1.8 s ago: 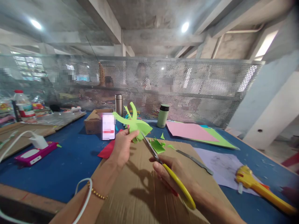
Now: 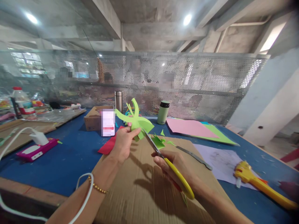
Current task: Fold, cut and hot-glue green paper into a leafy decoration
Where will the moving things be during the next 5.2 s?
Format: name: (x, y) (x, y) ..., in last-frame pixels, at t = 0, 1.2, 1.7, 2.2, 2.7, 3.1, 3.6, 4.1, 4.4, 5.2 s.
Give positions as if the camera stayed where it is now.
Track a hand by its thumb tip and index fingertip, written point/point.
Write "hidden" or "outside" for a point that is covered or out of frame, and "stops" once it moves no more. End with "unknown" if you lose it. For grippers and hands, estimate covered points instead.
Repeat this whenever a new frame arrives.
green leafy paper cutout: (137, 121) (139, 124) (139, 125) (139, 125) (140, 126) (139, 124) (140, 124) stops
scissors with red and yellow handles: (164, 161) (164, 162) (164, 162) (164, 161) (165, 162) (173, 164) stops
left hand: (144, 129)/(142, 127) (146, 131)/(145, 130) (147, 131)/(146, 131) (149, 132)/(147, 132) (149, 133)/(147, 133) (144, 132)/(144, 130) (145, 133)/(146, 130) stops
right hand: (152, 156)/(163, 169) (151, 158)/(153, 160) (152, 158)/(152, 160) (151, 158)/(152, 159) (151, 158)/(152, 162) (161, 161)/(165, 171) (165, 162)/(163, 165) (165, 163)/(167, 173) (164, 164)/(164, 171) (168, 162)/(163, 167)

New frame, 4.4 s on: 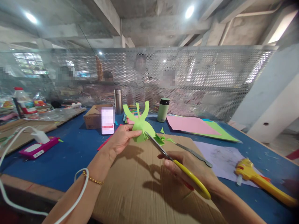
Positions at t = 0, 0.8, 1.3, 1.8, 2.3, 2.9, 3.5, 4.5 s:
scissors with red and yellow handles: (172, 162) (173, 161) (174, 160) (172, 162) (172, 162) (172, 162) (172, 163) (180, 151)
right hand: (162, 161)/(162, 168) (166, 159)/(162, 165) (167, 159)/(163, 165) (161, 159)/(168, 171) (161, 159)/(167, 172) (161, 160)/(160, 169) (160, 160)/(160, 169) (167, 146)/(164, 146)

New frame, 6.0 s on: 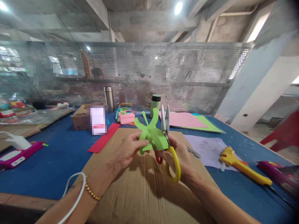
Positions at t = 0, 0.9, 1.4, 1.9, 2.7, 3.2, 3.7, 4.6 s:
green leafy paper cutout: (150, 133) (135, 129) (134, 133) (127, 128) (123, 121) (127, 125) stops
scissors with red and yellow handles: (168, 148) (180, 134) (181, 136) (175, 136) (166, 180) (164, 177) stops
left hand: (154, 142)/(154, 139) (142, 132)/(140, 130) (139, 137)/(138, 135) (136, 132)/(132, 131) (129, 125)/(123, 128) (132, 128)/(127, 131) (135, 131)/(129, 133) (135, 130)/(131, 133)
right hand: (158, 152)/(160, 147) (171, 136)/(170, 127) (178, 135)/(177, 132) (176, 136)/(175, 136) (170, 188)/(165, 176) unknown

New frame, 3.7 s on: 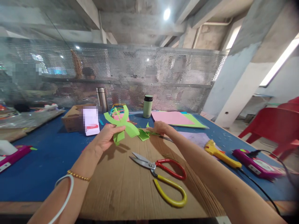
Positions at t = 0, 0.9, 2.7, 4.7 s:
small green paper scraps: (152, 131) (151, 132) (147, 129) (143, 130)
left hand: (129, 129)/(123, 131) (129, 128)/(125, 130) (129, 128)/(128, 128) (127, 126)/(124, 127)
right hand: (150, 130)/(152, 127) (149, 134)/(150, 131) (146, 127)/(146, 124) (136, 128)/(139, 128)

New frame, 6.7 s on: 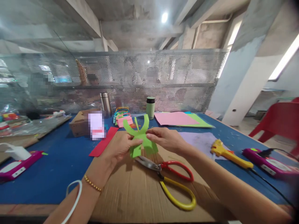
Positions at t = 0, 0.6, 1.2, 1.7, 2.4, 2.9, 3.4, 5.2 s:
green leafy paper cutout: (141, 137) (147, 143) (141, 140) (136, 136) (129, 144) (130, 147) (130, 148) (97, 117)
scissors with red and yellow handles: (163, 172) (163, 172) (163, 172) (161, 171) (171, 155) (162, 150) (162, 151) (167, 171)
right hand: (146, 136)/(145, 140) (146, 142)/(147, 144) (150, 138)/(155, 147) (171, 184)/(161, 172) (166, 159)/(161, 153) (159, 156)/(156, 150) (158, 158)/(156, 153) unknown

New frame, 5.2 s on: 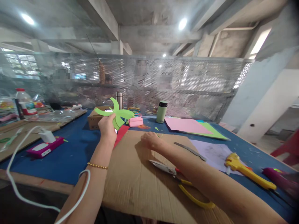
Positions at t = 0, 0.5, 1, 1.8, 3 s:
green leafy paper cutout: (116, 114) (140, 128) (149, 136) (152, 136) (96, 147)
left hand: (116, 113)/(113, 114) (141, 126)/(138, 127) (152, 136)/(147, 136) (151, 136)/(147, 139) (97, 147)/(92, 148)

